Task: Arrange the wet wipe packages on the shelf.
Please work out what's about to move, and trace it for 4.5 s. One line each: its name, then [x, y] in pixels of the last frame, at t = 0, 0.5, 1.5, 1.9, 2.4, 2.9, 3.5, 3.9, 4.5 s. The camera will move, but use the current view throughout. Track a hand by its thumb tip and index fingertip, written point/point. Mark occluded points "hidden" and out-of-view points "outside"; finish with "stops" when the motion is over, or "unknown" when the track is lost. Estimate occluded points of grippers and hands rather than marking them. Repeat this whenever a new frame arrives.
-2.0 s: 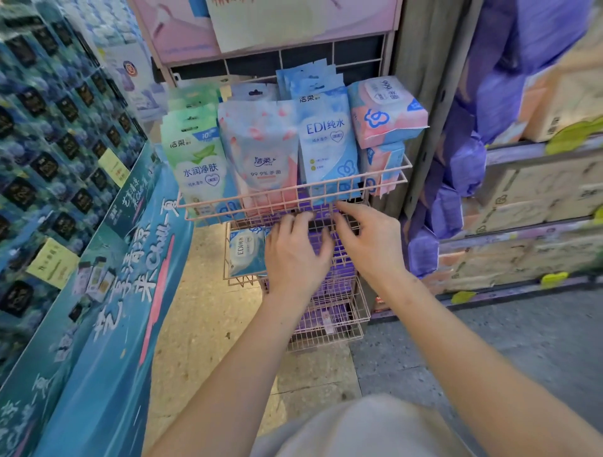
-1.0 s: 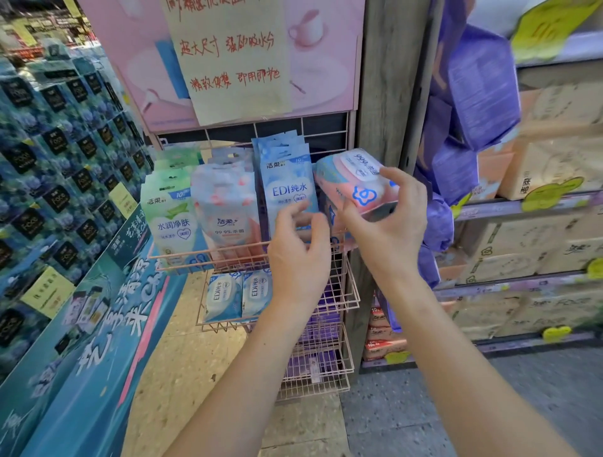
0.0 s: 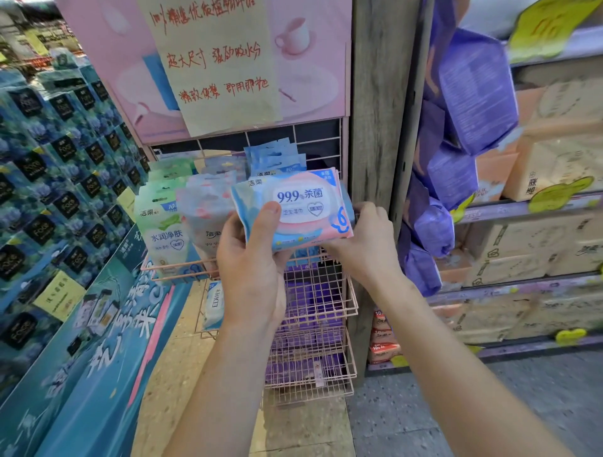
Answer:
pink and blue 99.9% wet wipe pack: [293, 207] [282, 210] [296, 323] [260, 329] [249, 340] [263, 318] [313, 294] [321, 285] [329, 285]
pink and blue 99.9% wet wipe pack: [348, 207] [371, 190] [370, 311] [323, 301] [294, 288] [296, 286] [285, 290] [285, 290] [293, 288]
left hand: [276, 210]/[272, 198] [266, 205]/[260, 199] [278, 317]/[276, 308] [244, 328]/[241, 323] [228, 337]/[238, 330] [254, 324]/[251, 320] [308, 303]/[296, 306] [322, 304]/[310, 299] [326, 303]/[315, 308]
right hand: [319, 240]/[347, 221] [382, 183]/[375, 178] [377, 313]/[366, 298] [326, 296]/[328, 292] [289, 266]/[299, 271] [298, 276]/[310, 283] [317, 285]/[329, 280] [325, 273]/[335, 276] [335, 284]/[339, 284]

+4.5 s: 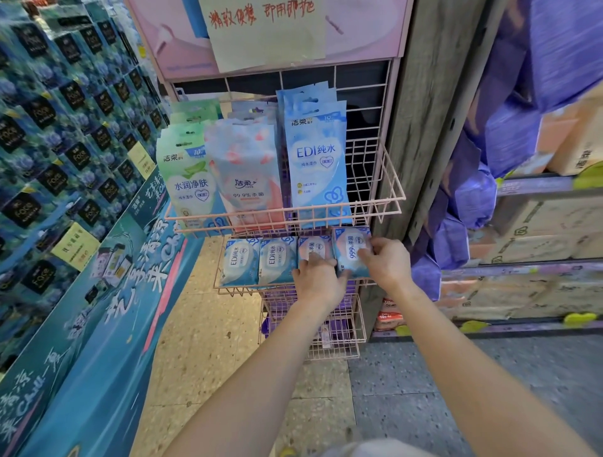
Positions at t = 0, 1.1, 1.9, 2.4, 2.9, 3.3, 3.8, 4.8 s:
stack of blue EDI wipe packets: [318, 164] [318, 164] [315, 158] [311, 158] [351, 131] [370, 140] [367, 162] [369, 156]
left hand: [349, 268]/[336, 273] [345, 240]/[345, 234] [318, 188]/[310, 156] [318, 196]/[305, 162] [334, 158]/[308, 120] [372, 189]/[348, 129] [389, 189]/[349, 143] [269, 188]/[260, 181]
right hand: [359, 250]/[362, 251] [374, 230]/[368, 222] [307, 172]/[328, 148] [311, 192]/[300, 157] [342, 163]/[343, 123] [365, 179]/[352, 137] [374, 174]/[371, 131] [309, 177]/[305, 121]

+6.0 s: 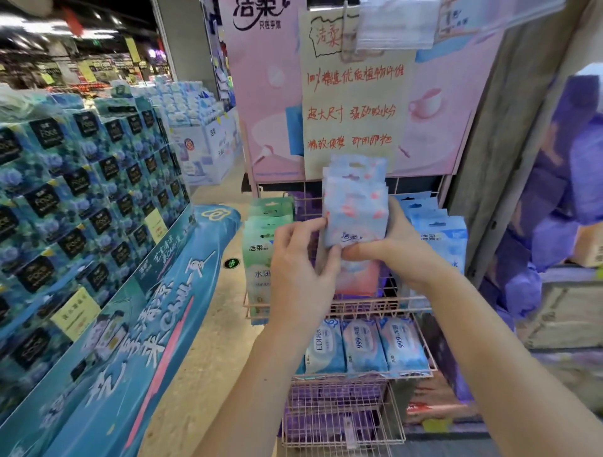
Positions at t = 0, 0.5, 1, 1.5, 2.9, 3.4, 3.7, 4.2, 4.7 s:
stack of pink patterned wipe packets: [354, 229] [359, 236] [355, 254] [355, 250] [360, 256] stops
stack of green wipe packets: [266, 259] [266, 259] [266, 259] [266, 259] [269, 255] [273, 261] [277, 259] [286, 258] [284, 256]
left hand: [333, 247]/[324, 220] [363, 273]/[340, 211] [363, 283]/[330, 233] [379, 280]/[342, 227] [273, 269]/[244, 224] [282, 293]/[264, 242] [278, 298]/[266, 238] [303, 295]/[268, 226] [309, 285]/[288, 239]
right hand: [344, 259]/[359, 207] [352, 270]/[363, 209] [358, 268]/[349, 232] [366, 265]/[344, 231] [300, 262]/[303, 220] [278, 277]/[291, 246] [280, 280]/[283, 245] [289, 280]/[285, 243] [282, 266]/[282, 238]

